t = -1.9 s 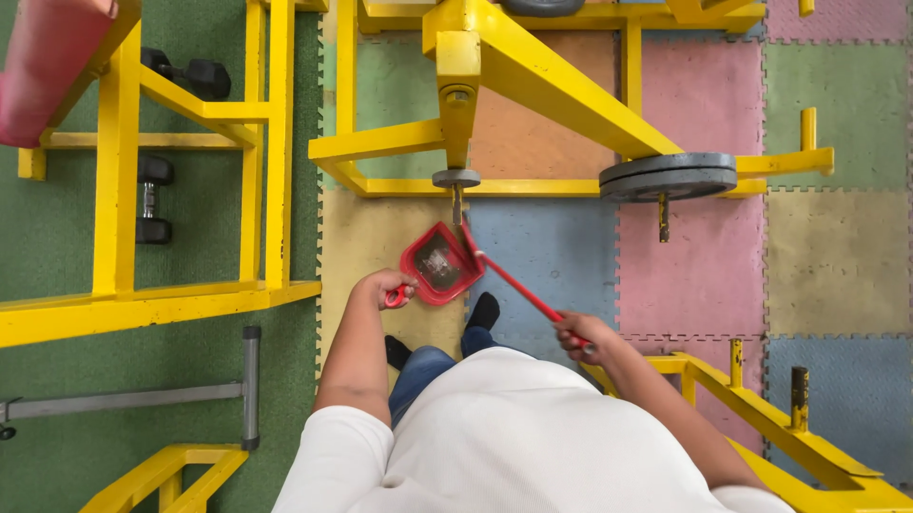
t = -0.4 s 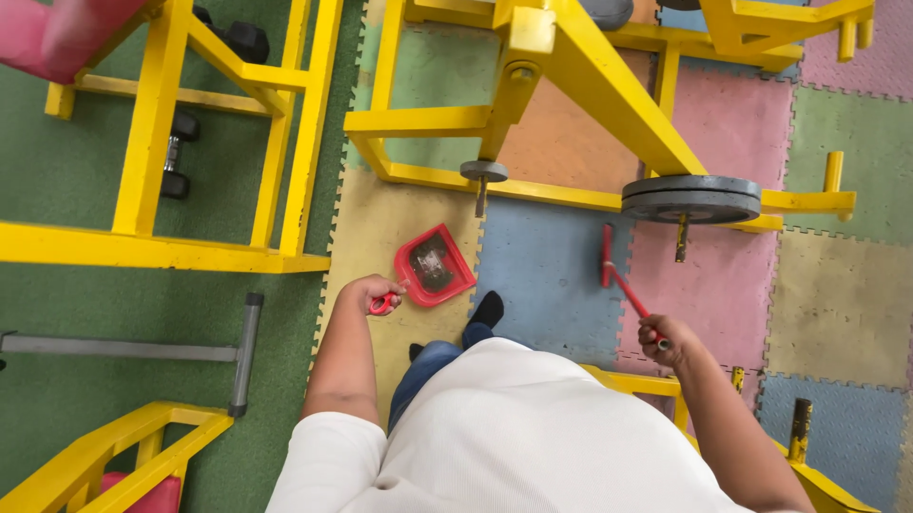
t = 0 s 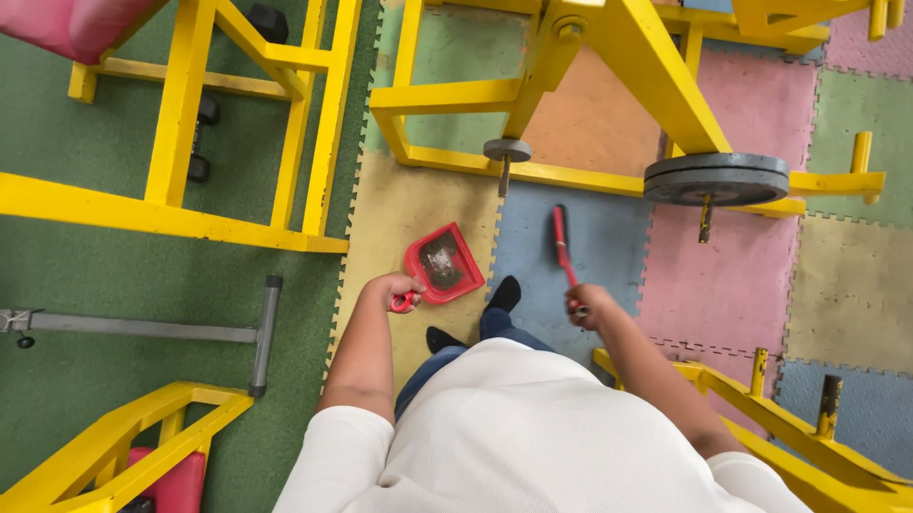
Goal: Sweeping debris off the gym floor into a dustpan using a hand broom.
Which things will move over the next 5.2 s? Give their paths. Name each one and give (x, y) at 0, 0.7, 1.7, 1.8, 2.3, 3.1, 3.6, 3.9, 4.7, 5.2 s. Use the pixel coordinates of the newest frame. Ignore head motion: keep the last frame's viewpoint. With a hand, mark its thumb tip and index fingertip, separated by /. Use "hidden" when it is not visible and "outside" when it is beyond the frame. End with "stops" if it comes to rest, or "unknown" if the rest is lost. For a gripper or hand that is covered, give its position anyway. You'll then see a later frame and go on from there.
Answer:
red long-handled dustpan: (441, 265) (389, 283) (343, 312) (335, 314) (327, 317) (331, 316) (328, 345) (305, 379) (252, 465) (223, 478)
red broom with black bristles: (566, 262) (450, 230) (368, 233) (359, 210) (365, 287) (367, 204) (327, 302) (292, 309) (286, 404) (255, 390)
left hand: (426, 289)/(422, 290) (376, 327)/(376, 331) (350, 359)/(350, 366) (348, 361)/(348, 367) (344, 343)/(345, 348) (354, 344)/(356, 350) (346, 371)/(348, 369) (319, 424)/(324, 421) (267, 476)/(268, 481) (237, 507)/(237, 510)
right hand: (567, 293)/(571, 295) (490, 282)/(486, 262) (413, 257)/(412, 253) (397, 238)/(398, 236) (418, 298)/(416, 296) (392, 226)/(394, 226) (359, 271)/(358, 271) (328, 285)/(329, 285) (328, 418)/(330, 415) (290, 369)/(292, 366)

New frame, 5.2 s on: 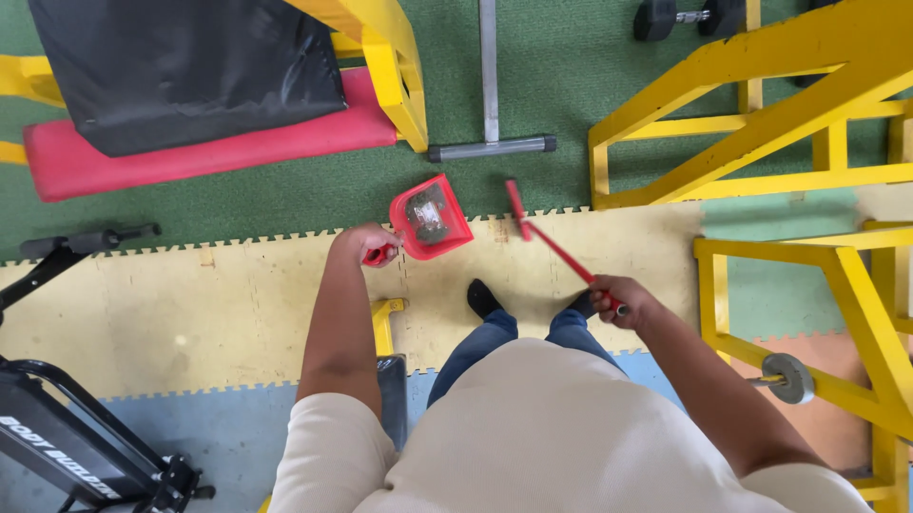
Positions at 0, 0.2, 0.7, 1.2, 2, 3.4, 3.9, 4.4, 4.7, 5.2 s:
red long-handled dustpan: (428, 218) (428, 212) (423, 209) (430, 204) (567, 40) outside outside outside outside outside
red broom with black bristles: (551, 244) (584, 224) (483, 230) (511, 211) (650, 1) outside outside outside outside outside
left hand: (404, 241)/(401, 244) (409, 238)/(403, 239) (410, 230)/(404, 233) (393, 234)/(390, 240) (517, 95)/(512, 104) outside outside outside outside outside
right hand: (593, 282)/(596, 283) (581, 253)/(583, 256) (484, 279)/(486, 280) (582, 285)/(575, 260) (661, 74)/(661, 68) outside outside outside outside outside

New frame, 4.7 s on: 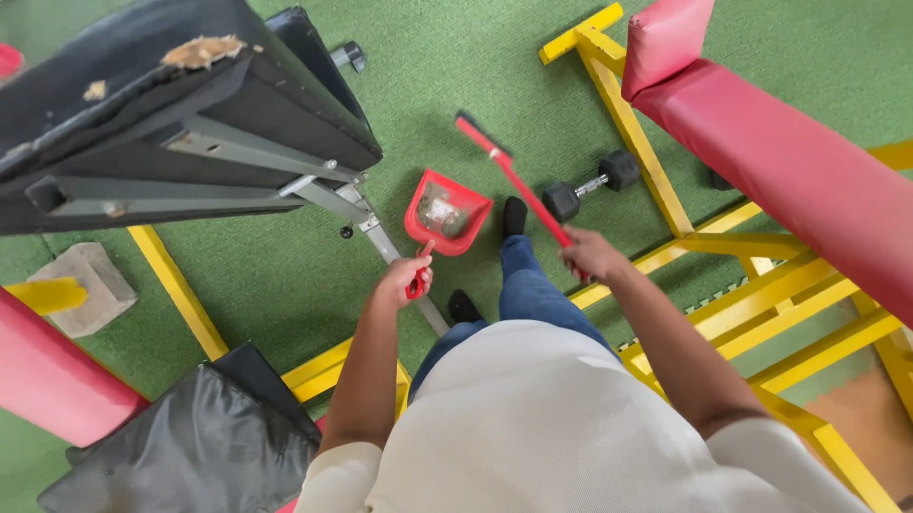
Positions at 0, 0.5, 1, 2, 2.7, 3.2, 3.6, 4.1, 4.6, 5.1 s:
red long-handled dustpan: (444, 214) (457, 170) (460, 162) (456, 51) outside outside outside outside outside outside
red broom with black bristles: (522, 188) (543, 103) (526, 129) (520, 64) outside outside outside outside outside outside
left hand: (429, 262)/(430, 256) (453, 223)/(452, 232) (450, 195)/(452, 201) (440, 120)/(441, 129) (420, 3)/(414, 4) outside outside outside outside outside
right hand: (560, 258)/(559, 231) (553, 163)/(551, 157) (582, 161)/(569, 144) (585, 125)/(569, 97) outside (517, 5)/(518, 4) outside outside outside outside

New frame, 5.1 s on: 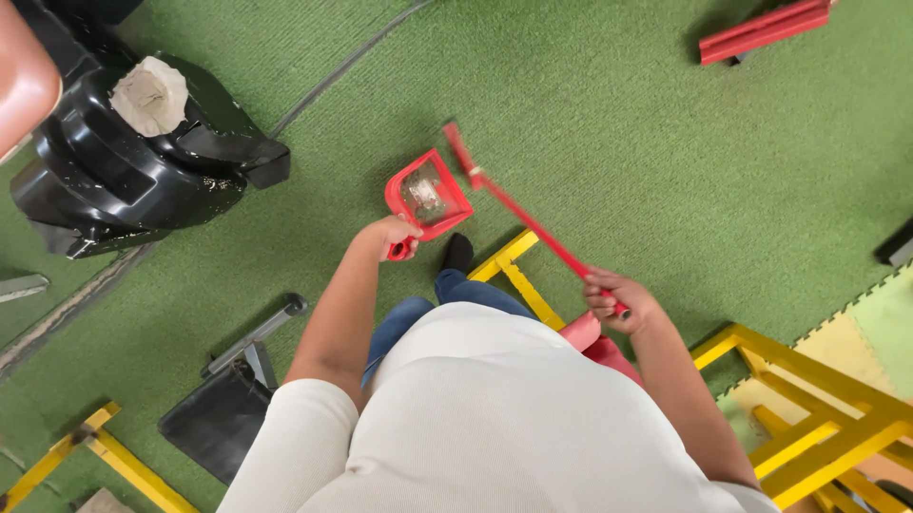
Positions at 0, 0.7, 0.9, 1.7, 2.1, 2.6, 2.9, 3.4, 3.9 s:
red long-handled dustpan: (425, 197) (426, 201) (422, 199) (344, 82) (344, 72) (402, 50) (459, 37) (500, 34) (502, 35)
red broom with black bristles: (516, 211) (521, 214) (479, 235) (582, 145) (394, 134) (570, 139) (681, 160) (561, 96) outside
left hand: (422, 232)/(415, 231) (422, 245)/(417, 249) (422, 236)/(416, 242) (317, 121)/(307, 127) (315, 89)/(306, 89) (345, 72)/(332, 73) (417, 65)/(406, 66) (476, 50)/(471, 49) (464, 69)/(457, 71)
right hand: (591, 277)/(587, 271) (532, 266)/(535, 269) (523, 273)/(520, 268) (563, 170)/(565, 174) (402, 187)/(406, 185) (571, 208)/(570, 207) (665, 182)/(667, 185) (556, 153)/(561, 154) (687, 48)/(688, 58)

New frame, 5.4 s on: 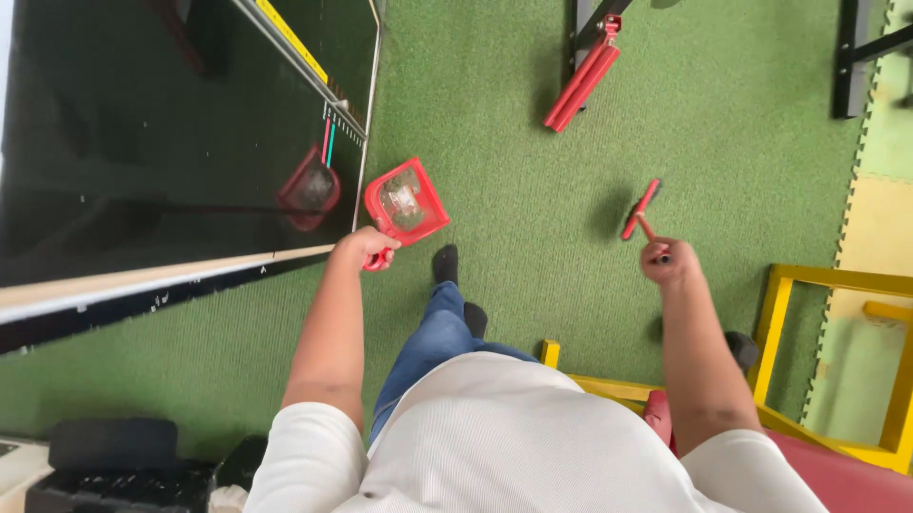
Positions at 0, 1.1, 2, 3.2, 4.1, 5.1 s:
red long-handled dustpan: (405, 202) (464, 155) (548, 174) (621, 191) (690, 149) (692, 118)
red broom with black bristles: (646, 227) (630, 190) (688, 242) (794, 254) (774, 207) (766, 163)
left hand: (398, 243)/(391, 248) (429, 186)/(420, 187) (492, 199)/(484, 199) (604, 214)/(600, 213) (640, 168)/(632, 167) (679, 133)/(676, 132)
right hand: (650, 233)/(641, 224) (608, 211)/(612, 215) (696, 296)/(697, 297) (768, 304)/(770, 300) (785, 284)/(774, 267) (811, 218)/(804, 220)

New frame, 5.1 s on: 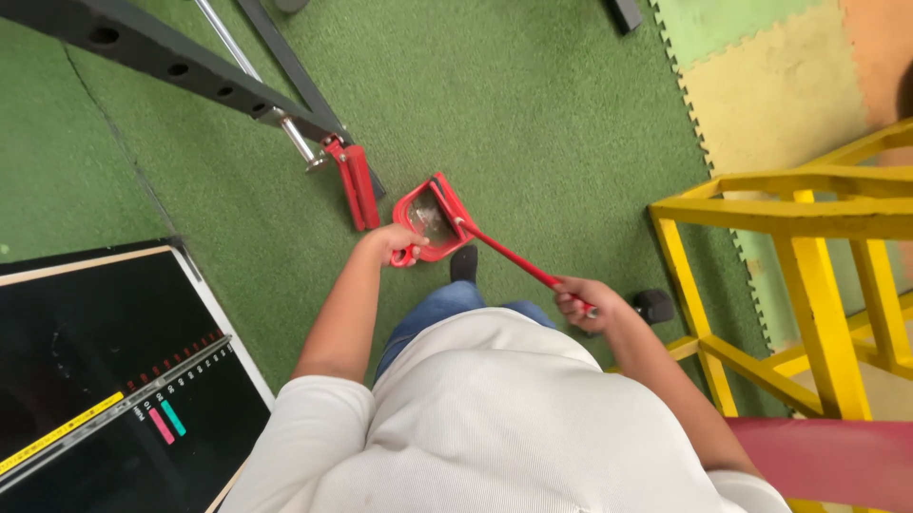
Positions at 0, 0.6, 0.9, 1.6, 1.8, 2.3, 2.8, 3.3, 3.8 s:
red long-handled dustpan: (429, 219) (485, 177) (515, 158) (526, 150) (525, 154) (525, 144) (470, 51) (424, 52) (415, 33)
red broom with black bristles: (498, 248) (716, 97) (673, 116) (657, 65) (654, 66) (581, 134) outside outside outside
left hand: (426, 241)/(422, 243) (476, 223)/(471, 228) (522, 199)/(518, 201) (520, 215)/(501, 213) (521, 206)/(508, 206) (506, 170)/(488, 175) (450, 120)/(444, 126) (419, 93)/(407, 101) (399, 74)/(391, 83)
right hand: (559, 283)/(558, 283) (744, 121)/(754, 129) (675, 143)/(684, 146) (708, 103)/(705, 98) (663, 104)/(667, 106) (650, 161)/(631, 149) (631, 29)/(621, 15) (549, 24)/(550, 25) outside

